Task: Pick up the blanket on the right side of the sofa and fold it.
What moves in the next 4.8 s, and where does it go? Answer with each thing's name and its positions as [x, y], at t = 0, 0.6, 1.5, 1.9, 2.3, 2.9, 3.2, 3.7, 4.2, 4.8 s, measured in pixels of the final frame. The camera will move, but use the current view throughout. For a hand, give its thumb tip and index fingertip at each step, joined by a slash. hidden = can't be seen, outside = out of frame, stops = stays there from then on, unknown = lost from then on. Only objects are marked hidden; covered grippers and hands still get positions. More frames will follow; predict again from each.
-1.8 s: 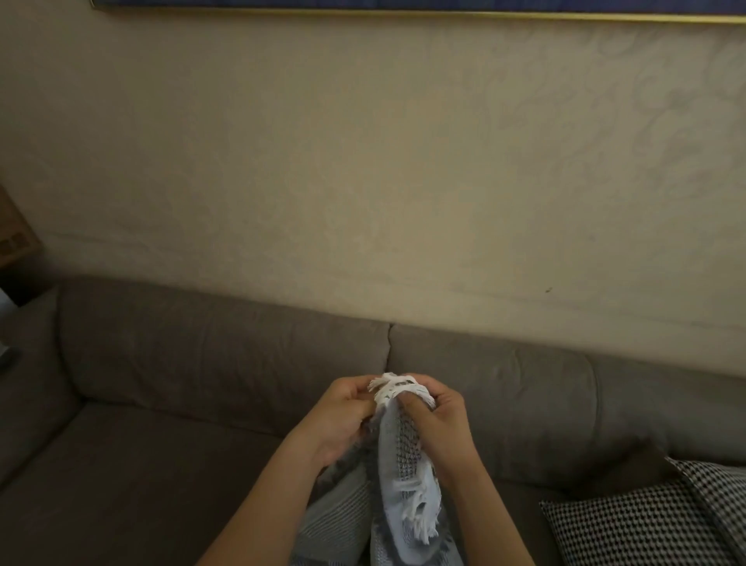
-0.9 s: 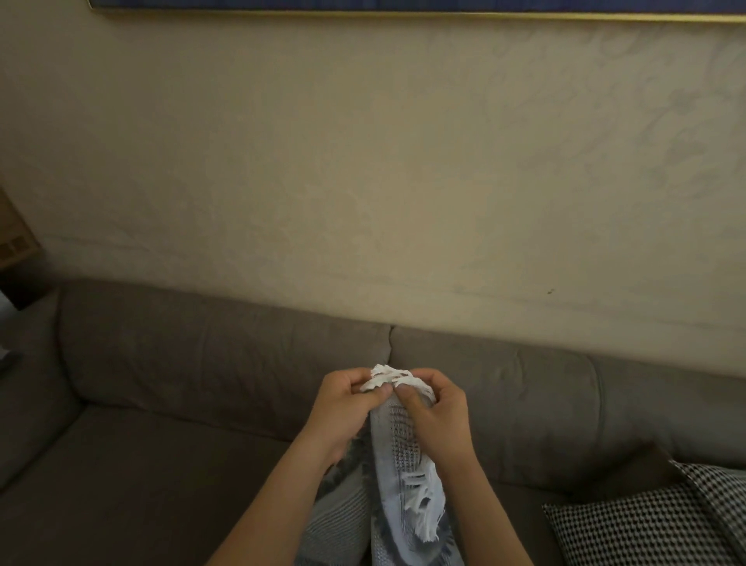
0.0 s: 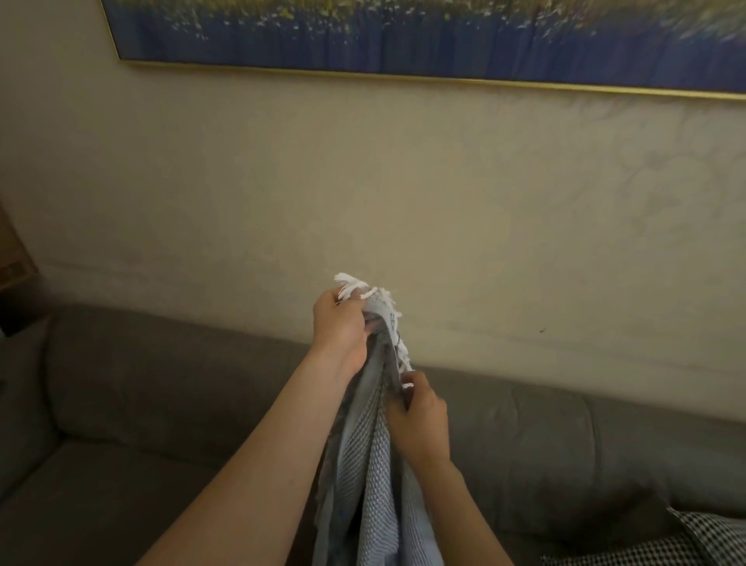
gray fringed blanket: [373, 455] [359, 436] [352, 453] [353, 465] [354, 466] [370, 453] [388, 456] [390, 414] [362, 412] [359, 415]
left hand: [361, 297]/[365, 294] [343, 228]/[342, 220] [323, 286]/[321, 279] [326, 320]/[327, 303] [332, 314]/[330, 298] [327, 336]/[341, 337] [347, 320]/[344, 323] [408, 286]/[378, 270] [344, 250]/[349, 253] [287, 259]/[286, 248]
right hand: [398, 393]/[394, 392] [353, 337]/[374, 326] [378, 408]/[394, 426] [390, 429]/[409, 450] [375, 418]/[382, 441] [428, 395]/[416, 386] [429, 371]/[417, 377] [447, 271]/[435, 274] [377, 327]/[382, 332] [429, 351]/[413, 339]

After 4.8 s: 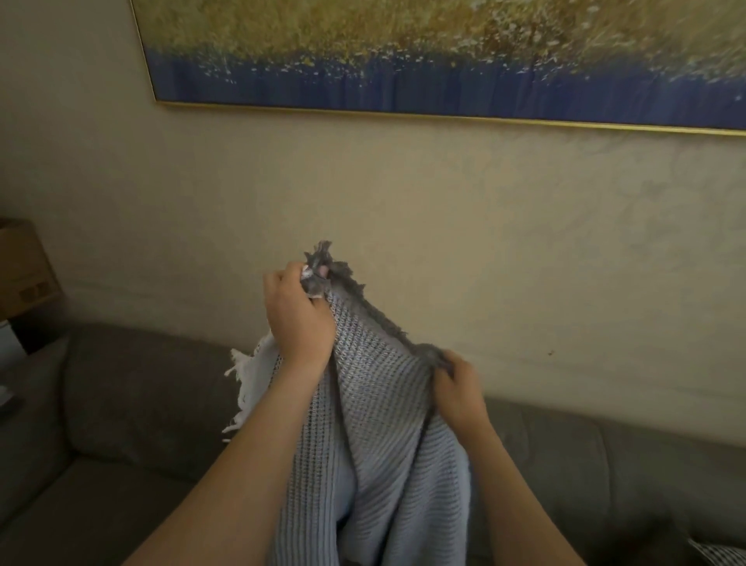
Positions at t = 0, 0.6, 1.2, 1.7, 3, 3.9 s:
gray fringed blanket: [373, 432] [370, 448] [360, 461] [358, 464] [391, 512] [400, 502]
left hand: [308, 282]/[307, 272] [358, 295]/[351, 319] [358, 335]/[365, 329] [365, 330]/[374, 329] [338, 418]/[361, 413] [405, 389]/[397, 410]
right hand: [440, 371]/[424, 359] [416, 430]/[415, 416] [409, 431]/[410, 432] [382, 394]/[393, 368] [446, 437]/[435, 414] [406, 375]/[394, 392]

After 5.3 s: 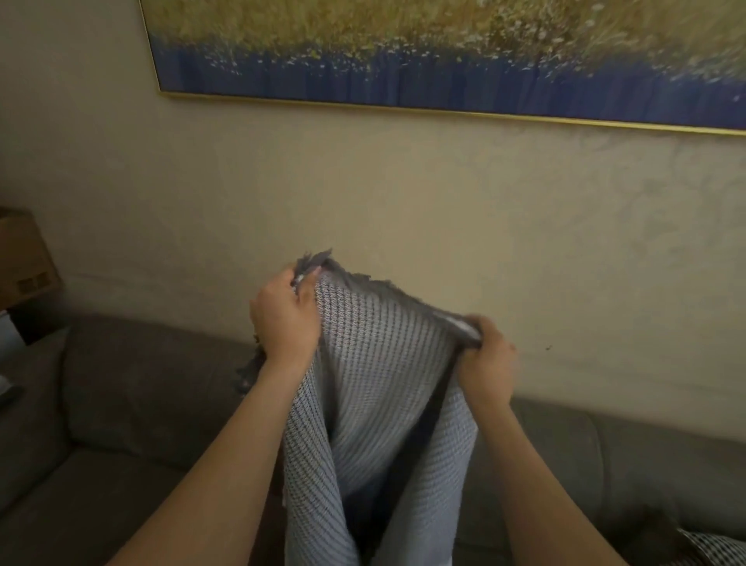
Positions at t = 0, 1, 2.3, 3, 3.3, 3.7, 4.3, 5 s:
gray fringed blanket: [375, 420] [351, 461] [371, 446] [391, 463] [395, 459] [399, 462] [386, 477] [384, 473]
left hand: [313, 268]/[316, 288] [338, 315]/[341, 305] [304, 313]/[303, 314] [388, 393]/[365, 385] [372, 382]/[356, 386] [407, 363]/[392, 379] [416, 385]/[411, 385] [361, 344]/[374, 331]
right hand: [477, 357]/[464, 322] [403, 440]/[397, 430] [468, 378]/[458, 362] [466, 371]/[455, 354] [444, 357]/[430, 338] [431, 360]/[419, 347] [419, 376]/[420, 381] [439, 416]/[436, 420]

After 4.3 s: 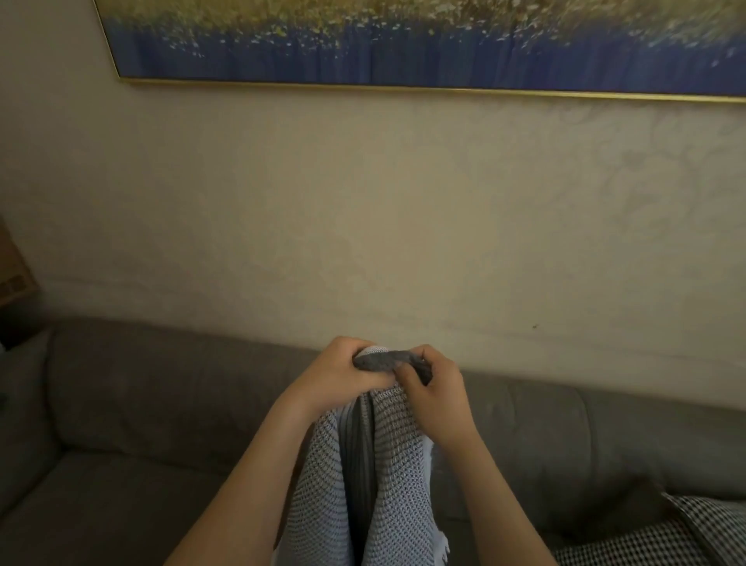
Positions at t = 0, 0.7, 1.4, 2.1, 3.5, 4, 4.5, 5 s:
gray fringed blanket: [367, 467] [366, 463] [364, 481] [360, 480] [345, 476] [344, 514] [338, 511] [329, 480]
left hand: [395, 373]/[391, 373] [338, 334]/[351, 321] [327, 343]/[330, 333] [327, 335]/[330, 333] [324, 328]/[328, 317] [324, 336]/[328, 330] [317, 344]/[323, 330] [283, 338]/[285, 322]
right hand: [399, 363]/[399, 368] [422, 402]/[419, 407] [397, 473]/[392, 472] [406, 475]/[385, 477] [335, 483]/[341, 487] [338, 440]/[346, 459] [332, 447]/[344, 458] [354, 468]/[374, 488]

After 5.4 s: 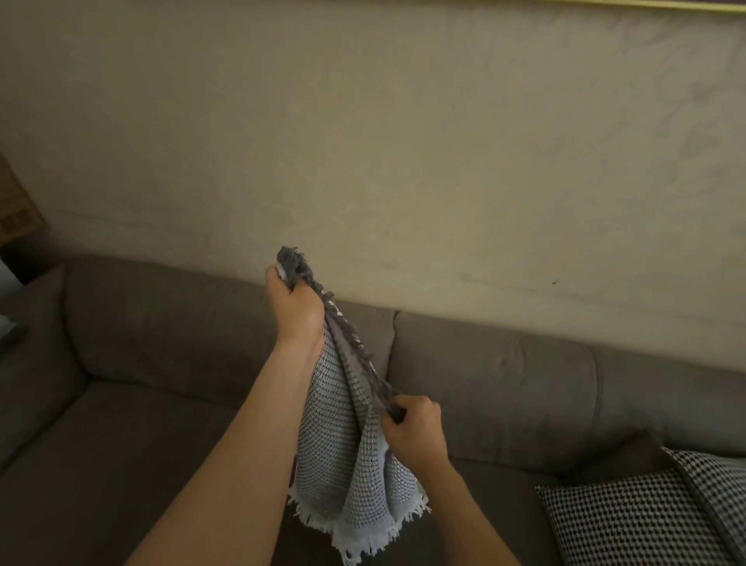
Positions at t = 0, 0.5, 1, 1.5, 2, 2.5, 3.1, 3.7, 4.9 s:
gray fringed blanket: [347, 420] [380, 408] [392, 422] [392, 449] [398, 445] [384, 432] [365, 408] [366, 415] [376, 423]
left hand: [297, 284]/[303, 269] [296, 277]/[302, 265] [311, 335]/[316, 330] [411, 411]/[405, 367] [398, 339]/[409, 340] [380, 322]/[399, 314] [332, 276]/[346, 268] [346, 287]/[360, 279] [354, 299]/[357, 316]
right hand: [390, 415]/[406, 428] [464, 356]/[453, 362] [462, 300]/[461, 297] [427, 306]/[423, 300] [411, 331]/[410, 326] [402, 347]/[410, 336] [420, 352]/[434, 337] [378, 359]/[377, 351] [415, 377]/[430, 385]

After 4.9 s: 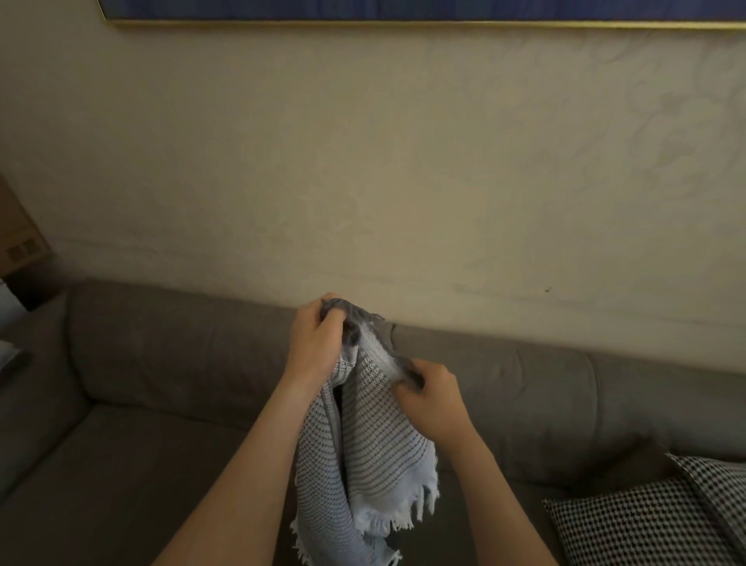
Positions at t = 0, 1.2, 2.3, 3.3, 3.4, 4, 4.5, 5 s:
gray fringed blanket: [364, 434] [360, 420] [362, 421] [380, 458] [384, 451] [399, 415] [378, 436] [397, 436]
left hand: [339, 312]/[343, 328] [341, 311]/[333, 330] [314, 306]/[328, 300] [394, 400]/[387, 372] [381, 399]/[377, 392] [367, 351]/[345, 369] [399, 352]/[390, 352] [370, 396]/[354, 391]
right hand: [404, 387]/[418, 395] [424, 369]/[425, 373] [435, 389]/[439, 396] [400, 377]/[420, 393] [402, 360]/[426, 381] [470, 313]/[477, 301] [399, 352]/[399, 359] [468, 324]/[460, 303]

